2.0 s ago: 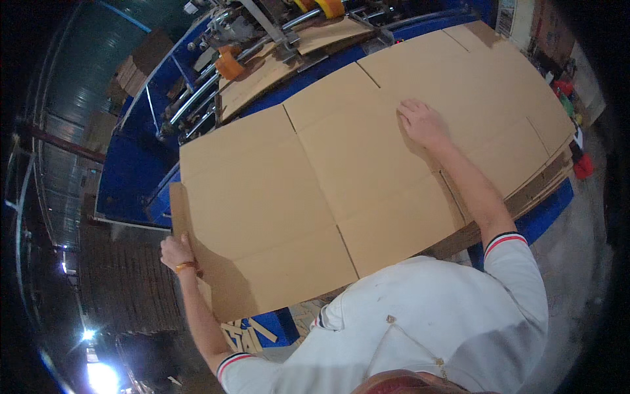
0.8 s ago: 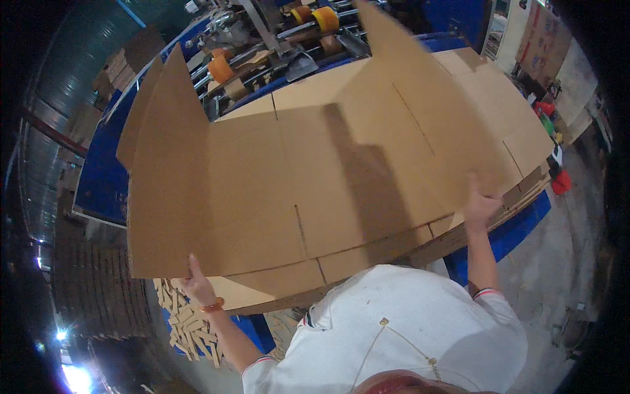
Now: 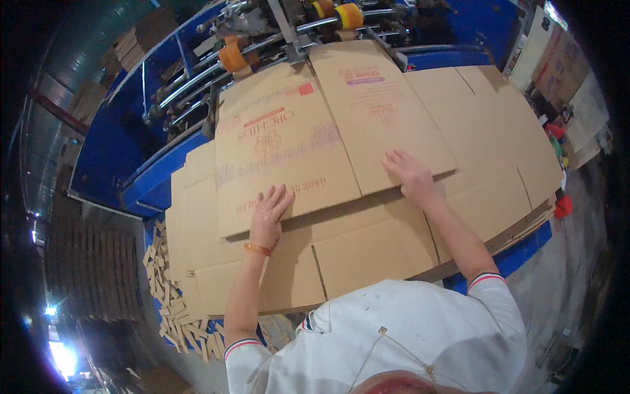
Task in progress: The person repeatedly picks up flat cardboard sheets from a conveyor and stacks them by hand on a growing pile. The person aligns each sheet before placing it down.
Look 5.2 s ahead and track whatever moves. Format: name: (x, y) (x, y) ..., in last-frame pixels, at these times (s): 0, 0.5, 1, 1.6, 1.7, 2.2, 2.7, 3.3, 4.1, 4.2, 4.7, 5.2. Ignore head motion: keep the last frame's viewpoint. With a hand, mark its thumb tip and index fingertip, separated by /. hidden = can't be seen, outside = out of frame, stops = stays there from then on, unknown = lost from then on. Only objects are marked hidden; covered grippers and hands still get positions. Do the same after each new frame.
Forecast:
printed cardboard box sheet: (325, 138) (302, 83) (280, 64) (280, 64) (280, 64) (280, 64) hidden hidden hidden hidden hidden hidden
printed cardboard box sheet: (369, 222) (369, 222) (330, 185) (347, 188) (347, 188) (344, 178) (340, 178) (333, 159) (340, 182) (346, 192) (354, 202) (357, 200)
left hand: (274, 217)/(292, 191) (249, 178)/(238, 156) (190, 240)/(182, 248) (154, 240)/(144, 242) (144, 239)/(138, 234) (224, 304)/(218, 293) (188, 263)/(184, 258) (293, 253)/(311, 229) (254, 278)/(256, 260) (206, 289)/(200, 277) (320, 164)/(316, 155) (396, 95)/(393, 95)
right hand: (406, 174)/(386, 158) (409, 102)/(413, 89) (419, 152)/(413, 146) (416, 156)/(411, 150) (416, 160)/(412, 152) (514, 206)/(521, 202) (515, 217)/(515, 209) (426, 212)/(412, 193) (430, 253)/(418, 236) (428, 261)/(418, 246) (422, 214)/(420, 200) (412, 93)/(408, 105)

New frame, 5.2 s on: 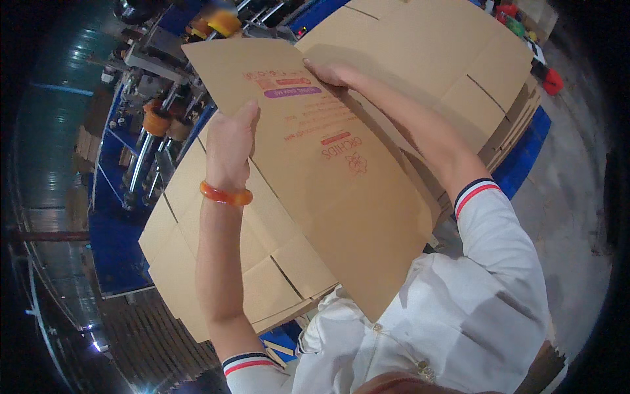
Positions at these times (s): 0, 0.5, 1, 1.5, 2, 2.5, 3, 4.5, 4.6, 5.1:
printed cardboard box sheet: (290, 207) (288, 194) (293, 199) (269, 210) (249, 226) (244, 244) (248, 209) (144, 190) stops
printed cardboard box sheet: (423, 74) (423, 74) (423, 74) (423, 74) (423, 74) (423, 74) (423, 74) (282, 197) (281, 196) (276, 202)
left hand: (252, 102)/(258, 98) (250, 148)/(259, 143) (275, 166)/(283, 157) (309, 177)/(279, 167) (227, 337)/(220, 337) (197, 349)/(196, 341) (234, 283)/(221, 274) (209, 286)/(208, 293) (208, 285)/(208, 293) (196, 288)/(207, 298)
right hand: (305, 65)/(315, 75) (325, 83)/(338, 93) (354, 117)/(357, 132) (362, 127)/(367, 102) (367, 192)/(357, 164) (434, 179)/(428, 161) (393, 148)/(368, 127) (354, 118)/(345, 102) stops

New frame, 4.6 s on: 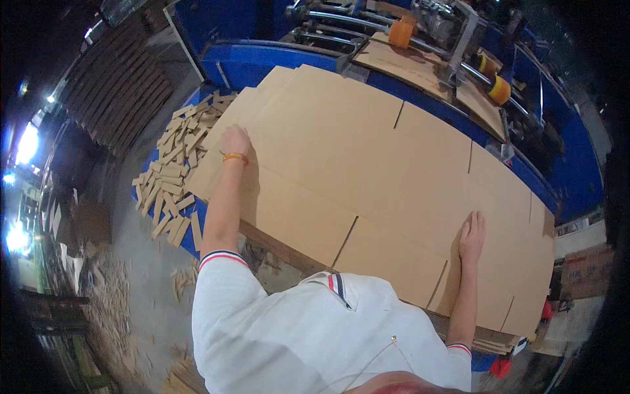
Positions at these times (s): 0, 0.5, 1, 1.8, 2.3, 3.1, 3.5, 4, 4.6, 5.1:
printed cardboard box sheet: (394, 187) (390, 185) (391, 182) (419, 200) (468, 227) (449, 219) (458, 195) (441, 168) (443, 86) (443, 86)
printed cardboard box sheet: hidden hidden hidden hidden hidden (424, 260) (424, 260) (424, 260) (424, 260) (407, 194)
left hand: (246, 128)/(235, 131) (245, 118)/(231, 132) (239, 124)/(227, 125) (244, 174)/(229, 168) (210, 180)/(204, 175) (226, 132)/(219, 123) (305, 170)/(307, 151) (335, 188)/(368, 181) (319, 143)/(319, 117) (234, 182)/(211, 171)
right hand: (467, 226)/(475, 214) (470, 224)/(476, 214) (469, 224)/(475, 214) (473, 303)/(479, 309) (511, 323)/(513, 324) (483, 334)/(486, 331) (489, 266)/(506, 258) (439, 243)/(441, 221) (464, 216)/(470, 204) (481, 309)/(487, 322)

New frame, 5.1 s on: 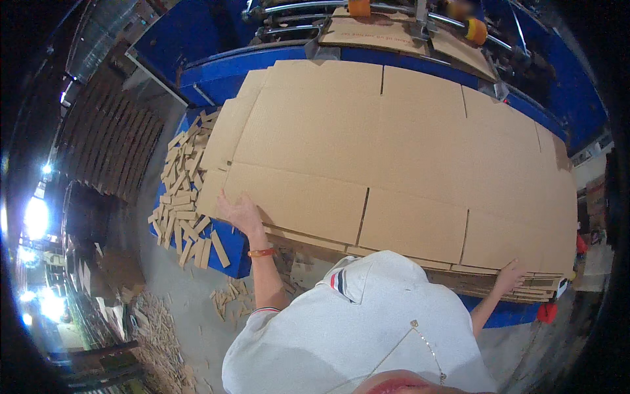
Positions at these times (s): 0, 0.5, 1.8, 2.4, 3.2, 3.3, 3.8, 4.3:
printed cardboard box sheet: (408, 163) (432, 165) (431, 141) (415, 134) (419, 132) (417, 129) (424, 125) (404, 60)
left hand: (242, 196)/(217, 192) (241, 209)/(233, 195) (343, 194)/(373, 180) (294, 95)/(287, 110) (297, 91)/(288, 106) (299, 88)/(289, 104) (356, 204)/(355, 166) (370, 119)/(353, 92)
right hand: (516, 259)/(525, 271) (523, 269)/(525, 277) (425, 228)/(432, 201) (518, 146)/(506, 153) (503, 140)/(504, 153) (502, 134)/(506, 145) (451, 222)/(467, 193) (476, 121)/(491, 105)

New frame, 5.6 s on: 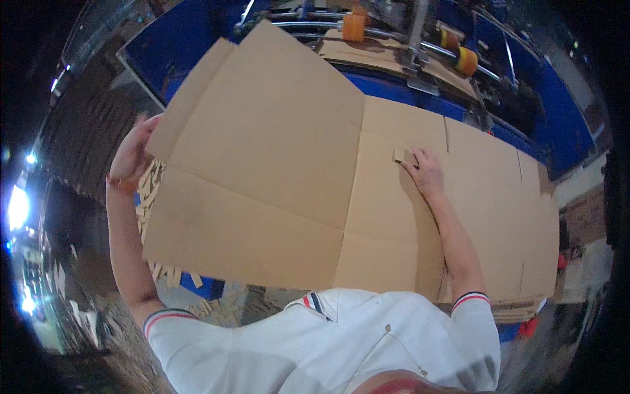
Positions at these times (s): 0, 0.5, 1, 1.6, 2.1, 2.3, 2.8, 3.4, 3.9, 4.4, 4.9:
printed cardboard box sheet: (384, 197) (416, 208) (423, 210) (435, 184) (413, 134) (409, 107) (395, 61) (395, 61) (395, 61) hidden hidden
printed cardboard box sheet: hidden hidden (299, 268) (299, 268) (299, 268) (299, 268) (363, 186) (368, 192) (403, 189) (427, 190) (423, 176)
small cardboard scrap strip: (405, 157) (494, 331) hidden hidden hidden hidden hidden hidden hidden hidden hidden
left hand: (148, 119)/(172, 117) (229, 250)/(208, 224) (182, 172)/(178, 164) (314, 229)/(343, 215) (326, 177)/(355, 164) (336, 138)/(358, 124) (180, 175)/(170, 175) (140, 153)/(145, 145) (180, 201)/(167, 183) (219, 182)/(209, 173) (313, 228)/(339, 211)
right hand: (404, 165)/(413, 150) (507, 319)/(506, 327) (522, 308)/(528, 305) (467, 249)/(483, 226) (420, 199)/(420, 181) (427, 153)/(429, 138) (470, 245)/(479, 232) (481, 252)/(488, 244) (514, 307)/(506, 305) (496, 276)/(505, 268) (430, 251)/(446, 228)

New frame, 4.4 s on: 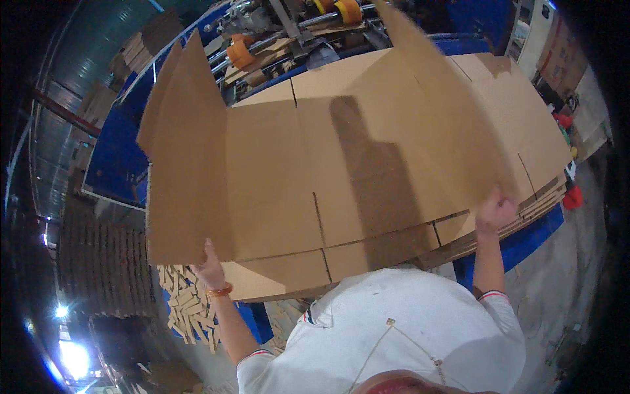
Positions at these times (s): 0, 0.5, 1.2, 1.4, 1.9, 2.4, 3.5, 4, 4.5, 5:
printed cardboard box sheet: (325, 163) (329, 149) (312, 90) (279, 76) (279, 76) (279, 76) hidden hidden hidden hidden
printed cardboard box sheet: (492, 128) (492, 128) (492, 128) (492, 128) (326, 175) (319, 183) (332, 180) (356, 168) (345, 173) (338, 146)
left hand: (207, 243)/(197, 240) (300, 239)/(311, 213) (283, 153)/(292, 130) (273, 164)/(264, 145) (206, 235)/(201, 247) (194, 236)/(195, 246) (241, 263)/(224, 276) (223, 283)/(218, 277) (191, 254)/(186, 250) (309, 234)/(323, 211)
right hand: (494, 185)/(498, 172) (407, 201)/(407, 172) (364, 126)/(360, 102) (384, 128)/(380, 105) (425, 155)/(425, 138) (429, 154)/(429, 139) (500, 176)/(508, 170) (514, 184)/(523, 188) (520, 203)/(521, 195) (422, 194)/(419, 171)

